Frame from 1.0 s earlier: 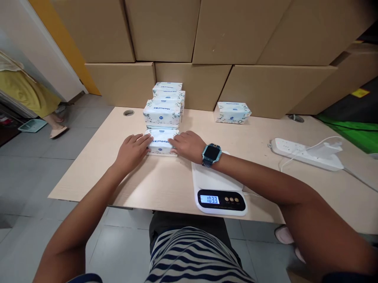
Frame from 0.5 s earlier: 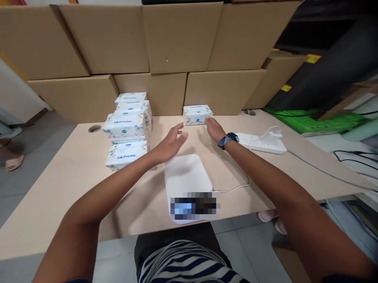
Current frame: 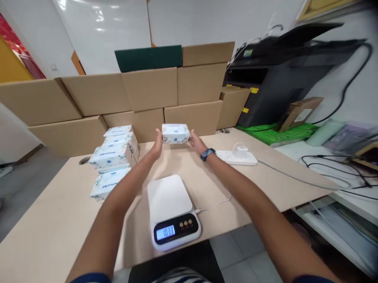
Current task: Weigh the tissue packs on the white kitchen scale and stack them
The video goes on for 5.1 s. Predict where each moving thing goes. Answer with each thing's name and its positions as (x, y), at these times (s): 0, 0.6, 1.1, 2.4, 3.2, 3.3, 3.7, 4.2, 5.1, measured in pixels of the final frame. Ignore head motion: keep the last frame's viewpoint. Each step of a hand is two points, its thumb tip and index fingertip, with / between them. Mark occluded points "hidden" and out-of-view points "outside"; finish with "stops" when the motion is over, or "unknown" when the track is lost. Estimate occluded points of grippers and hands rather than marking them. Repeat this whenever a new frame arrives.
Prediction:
white floral tissue pack: (175, 134) (168, 188) (174, 187) (174, 187) (174, 187) (174, 187) (174, 187) (174, 187) (160, 181)
white floral tissue pack: (110, 184) (110, 184) (110, 184) (110, 184) (110, 184) (110, 184) (106, 188) (112, 186) (109, 192)
left hand: (157, 125)/(174, 126) (131, 206)/(147, 194) (134, 195)/(146, 184) (136, 196)/(149, 183) (128, 211)/(127, 195) (125, 205)/(122, 195) (100, 198)/(101, 199) (95, 182)/(94, 180) (128, 216)/(132, 183)
right hand: (190, 122)/(181, 133) (175, 185)/(176, 167) (201, 162)/(190, 160) (206, 160)/(195, 160) (212, 173)/(209, 165) (205, 174)/(205, 166) (196, 177)/(198, 170) (193, 180)/(199, 169) (169, 192)/(175, 169)

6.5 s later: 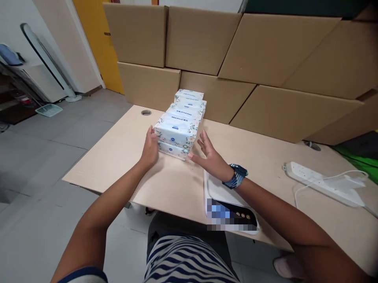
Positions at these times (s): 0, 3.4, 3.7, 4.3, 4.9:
white floral tissue pack: (176, 130) (248, 170) (248, 170) (251, 170) (245, 171)
left hand: (155, 130)/(155, 125) (215, 157)/(214, 147) (214, 156)/(214, 147) (216, 158)/(216, 147) (204, 157)/(202, 142)
right hand: (186, 155)/(202, 126) (292, 171)/(269, 153) (291, 171)/(271, 153) (288, 172)/(269, 153) (284, 168)/(262, 156)

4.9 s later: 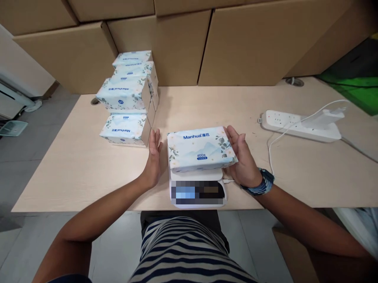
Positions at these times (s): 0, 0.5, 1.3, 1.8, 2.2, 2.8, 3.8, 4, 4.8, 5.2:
white floral tissue pack: (201, 149) (198, 147) (217, 116) (215, 89) (211, 87) (212, 82) (218, 84) stops
white floral tissue pack: (126, 129) (126, 129) (126, 129) (126, 129) (126, 129) (126, 129) (202, 145) (193, 147) (197, 144) (197, 144)
left hand: (149, 148)/(153, 126) (144, 150)/(146, 127) (207, 117)/(206, 107) (165, 151)/(168, 138) (153, 146)/(165, 139) (73, 116)/(83, 114) (163, 169)/(172, 153) (157, 157)/(167, 144) (154, 136)/(161, 141) (142, 134)/(161, 141)
right hand: (243, 132)/(224, 122) (275, 121)/(277, 105) (221, 124)/(219, 114) (217, 97)/(213, 85) (215, 91)/(209, 82) (195, 97)/(197, 78) (251, 177)/(235, 132) (237, 180)/(219, 140) (224, 132)/(224, 110) (221, 129)/(223, 110)

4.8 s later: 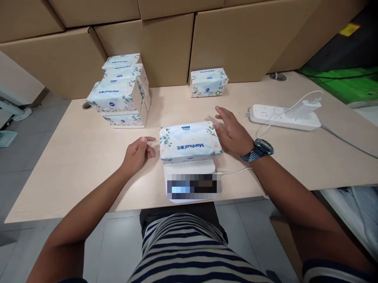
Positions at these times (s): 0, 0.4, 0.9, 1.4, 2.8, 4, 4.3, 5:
white floral tissue pack: (190, 141) (190, 141) (199, 113) (208, 55) (210, 63) stops
white floral tissue pack: (115, 96) (115, 96) (115, 96) (115, 96) (106, 104) (182, 134) (180, 134) (188, 142)
left hand: (147, 137)/(155, 142) (135, 136)/(155, 141) unknown
right hand: (214, 128)/(212, 107) (210, 126)/(212, 107) (209, 144)/(231, 96) (217, 70)/(219, 51) unknown

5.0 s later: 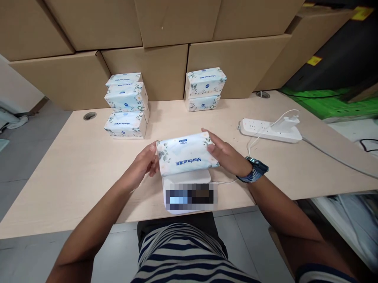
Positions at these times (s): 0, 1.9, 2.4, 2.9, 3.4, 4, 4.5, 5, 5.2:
white floral tissue pack: (187, 153) hidden (187, 146) (187, 146) (213, 117) (204, 108) (207, 111) stops
white floral tissue pack: (127, 124) (127, 124) (127, 124) (127, 124) (127, 124) (127, 124) (127, 124) (111, 133) (120, 124)

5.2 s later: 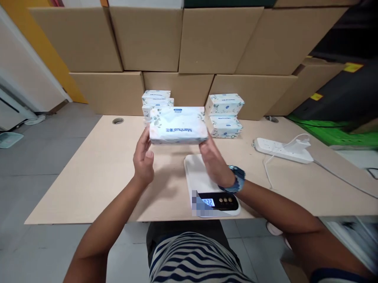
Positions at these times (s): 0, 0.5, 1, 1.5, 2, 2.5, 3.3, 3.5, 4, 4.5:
white floral tissue pack: (178, 125) (214, 153) (213, 156) (216, 161) stops
left hand: (148, 149)/(150, 129) (184, 157)/(191, 150) (182, 158)/(180, 147) (188, 160)/(189, 153) (190, 162)/(192, 157) (187, 164)/(178, 144) (189, 166)/(183, 147) (189, 166)/(183, 147) unknown
right hand: (198, 144)/(195, 120) (250, 166)/(223, 152) (230, 143)/(214, 142) (230, 151)/(219, 153) (232, 152)/(219, 155) (234, 151)/(219, 154) (237, 148)/(227, 148) (236, 149)/(226, 150) (238, 148)/(227, 146) (239, 149)/(227, 147)

